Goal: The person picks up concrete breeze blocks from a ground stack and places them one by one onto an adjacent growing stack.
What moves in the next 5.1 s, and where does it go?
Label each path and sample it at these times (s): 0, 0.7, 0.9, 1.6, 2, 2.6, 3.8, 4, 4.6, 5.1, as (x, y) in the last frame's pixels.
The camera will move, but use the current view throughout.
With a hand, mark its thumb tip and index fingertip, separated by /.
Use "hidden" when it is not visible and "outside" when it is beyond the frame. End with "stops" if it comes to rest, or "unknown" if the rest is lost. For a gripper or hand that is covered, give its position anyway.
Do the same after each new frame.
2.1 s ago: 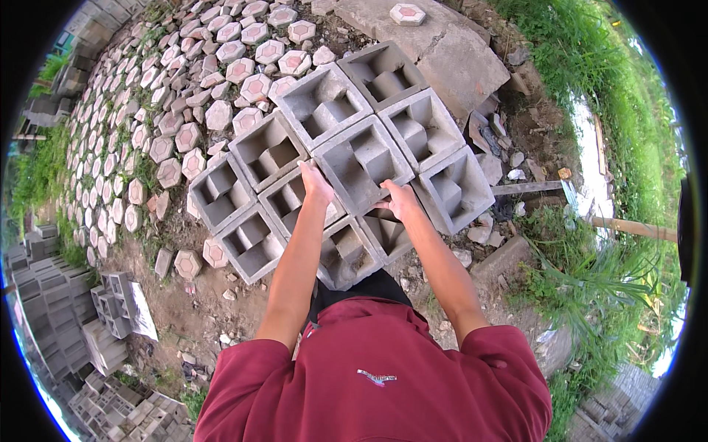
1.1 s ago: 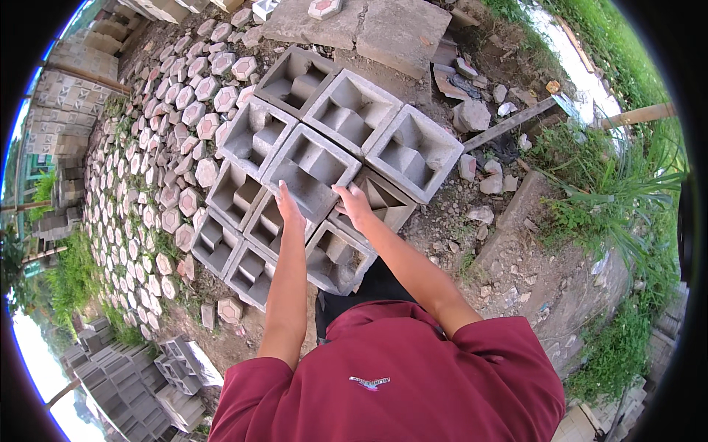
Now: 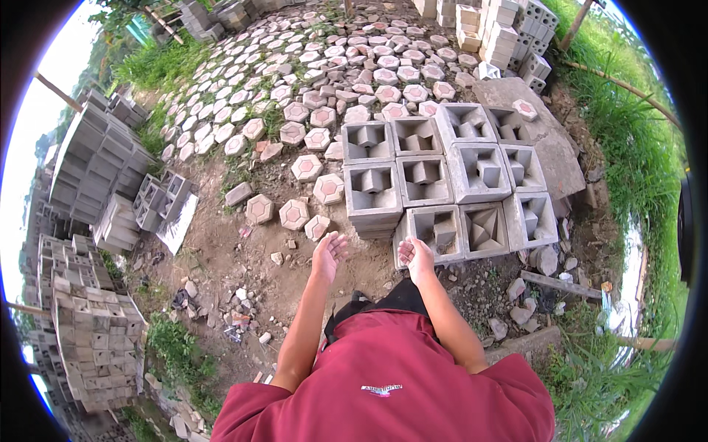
left hand: (328, 235)/(338, 233) (252, 289)/(261, 283) (233, 271)/(241, 265) (186, 245)/(192, 240) (150, 227)/(156, 225) (130, 205)/(135, 204) (133, 191)/(137, 191) (155, 198)/(159, 199) (174, 200)/(177, 201) (166, 203)/(169, 203)
right hand: (413, 237)/(408, 239) (282, 249)/(286, 253) (254, 221)/(258, 226) (203, 213)/(208, 216) (164, 211)/(169, 211) (138, 183)/(141, 184) (143, 176)/(148, 178) (160, 186)/(168, 189) (182, 195)/(191, 194) (180, 190)/(185, 192)

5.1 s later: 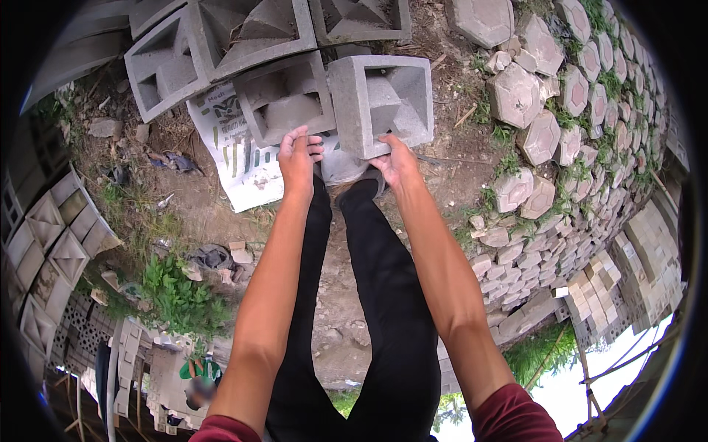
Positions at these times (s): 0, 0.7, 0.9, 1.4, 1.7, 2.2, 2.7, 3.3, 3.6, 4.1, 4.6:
light gray square concrete breeze block: (385, 104) outside outside outside outside outside outside outside outside outside (405, 432)
left hand: (306, 132)/(311, 129) (521, 411)/(497, 392) outside outside outside outside outside outside outside/(394, 436) (405, 432)/(396, 423) (420, 424)/(415, 416)
right hand: (382, 137)/(380, 136) outside/(496, 434) outside outside outside outside outside outside outside (369, 431)/(373, 428) (391, 422)/(392, 419)

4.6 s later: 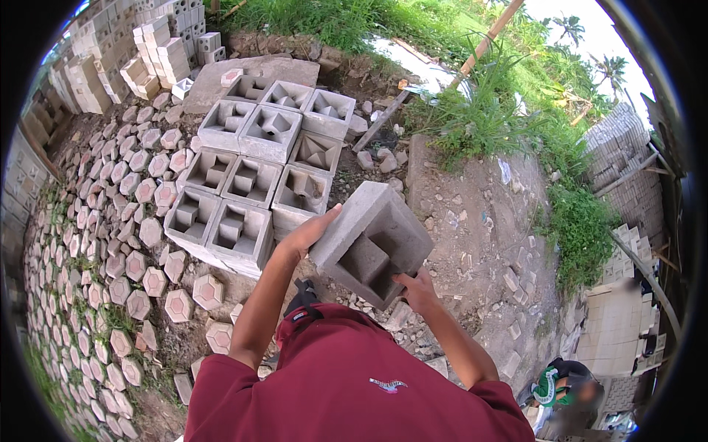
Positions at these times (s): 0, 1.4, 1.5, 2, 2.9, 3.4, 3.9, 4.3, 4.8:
light gray square concrete breeze block: (373, 245) (318, 134) (318, 134) (317, 132) (318, 126) (322, 140) (322, 140) hidden hidden
left hand: (333, 205)/(342, 222) (272, 170)/(282, 167) (273, 170)/(282, 167) (277, 159)/(281, 162) (292, 169)/(300, 175) (276, 297)/(278, 287) (335, 386)/(327, 375) (282, 426)/(276, 415) outside
right hand: (394, 275)/(396, 265) (333, 152)/(335, 151) (332, 152)/(334, 151) (329, 156)/(331, 153) (333, 145)/(343, 133) (286, 234)/(277, 233) (299, 359)/(296, 360) (245, 402)/(243, 401) (229, 434)/(229, 433)

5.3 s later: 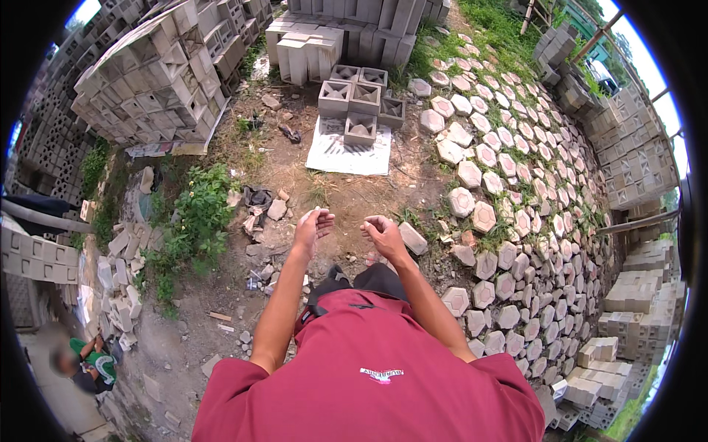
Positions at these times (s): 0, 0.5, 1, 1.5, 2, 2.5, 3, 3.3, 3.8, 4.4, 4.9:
brownish gray square concrete breeze block: (361, 129) (361, 129) (361, 129) (361, 129) (361, 129) (363, 141) (362, 140) (366, 138) (377, 93) (381, 47) (392, 47)
left hand: (318, 208)/(329, 211) (338, 140)/(346, 146) (337, 79)/(346, 86) (343, 69)/(349, 76) (341, 123)/(340, 130) (341, 135)/(341, 142) (341, 140)/(344, 143) (346, 132)/(349, 136) (351, 90)/(355, 94) (353, 45)/(362, 51) (380, 39)/(385, 48)
right hand: (368, 224)/(367, 223) (387, 124)/(384, 128) (388, 88)/(384, 94) (394, 85)/(392, 90) (375, 133)/(380, 138) (383, 135)/(381, 140) (379, 134)/(375, 137) (382, 138)/(378, 140) (404, 95)/(396, 100) (420, 46)/(406, 52) (425, 57)/(416, 55)

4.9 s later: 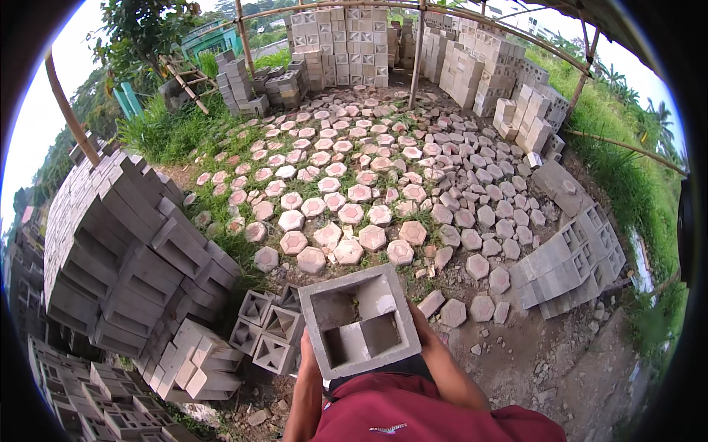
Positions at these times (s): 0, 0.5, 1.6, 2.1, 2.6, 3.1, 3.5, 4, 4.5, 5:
brownish gray square concrete breeze block: (358, 320) (477, 332) (564, 337) (581, 360) (596, 356) (609, 328) (613, 304) (609, 286) (599, 283) (598, 282)
left hand: (311, 324)/(325, 320) (437, 310)/(452, 315) (556, 308)/(558, 320) (582, 331)/(578, 344) (599, 329)/(595, 341) (610, 304)/(606, 315) (612, 283)/(609, 294) (603, 269)/(600, 278) (583, 275)/(586, 278) (584, 274)/(587, 275)
right hand: (404, 294)/(385, 299) (517, 333)/(500, 329) (579, 363)/(567, 358) (585, 375)/(579, 374) (597, 371)/(594, 368) (608, 343)/(605, 343) (614, 319)/(611, 318) (613, 297)/(611, 297) (605, 292)/(602, 294) (602, 292)/(600, 294)

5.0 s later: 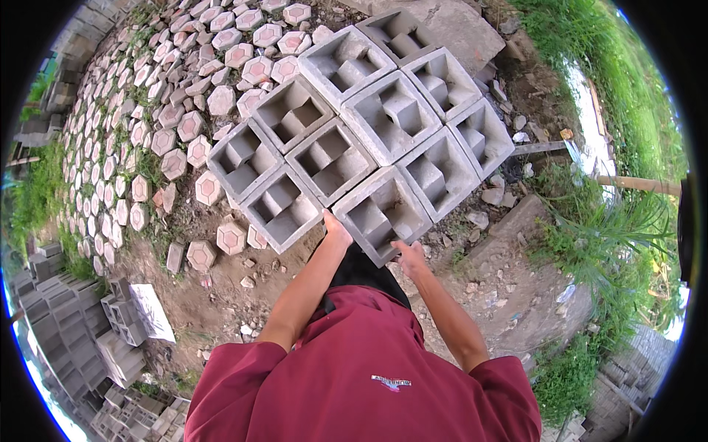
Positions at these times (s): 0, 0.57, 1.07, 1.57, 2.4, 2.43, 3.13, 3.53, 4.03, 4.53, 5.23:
left hand: (324, 205)/(349, 196) (325, 204)/(349, 195) (319, 217)/(328, 211) (312, 282)/(323, 272) (249, 396)/(249, 385) (249, 400)/(249, 389) (232, 393)/(232, 384) (162, 389)/(162, 382) (135, 377)/(135, 372) (114, 378)/(115, 373) (102, 363)/(103, 358)
right hand: (393, 242)/(399, 239) (393, 240)/(394, 238) (396, 240)/(401, 238) (387, 272)/(386, 268) (261, 353)/(264, 349) (257, 359)/(260, 355) (207, 369)/(210, 366) (157, 366)/(158, 362) (128, 358)/(131, 355) (99, 362)/(101, 359) (91, 347)/(93, 344)

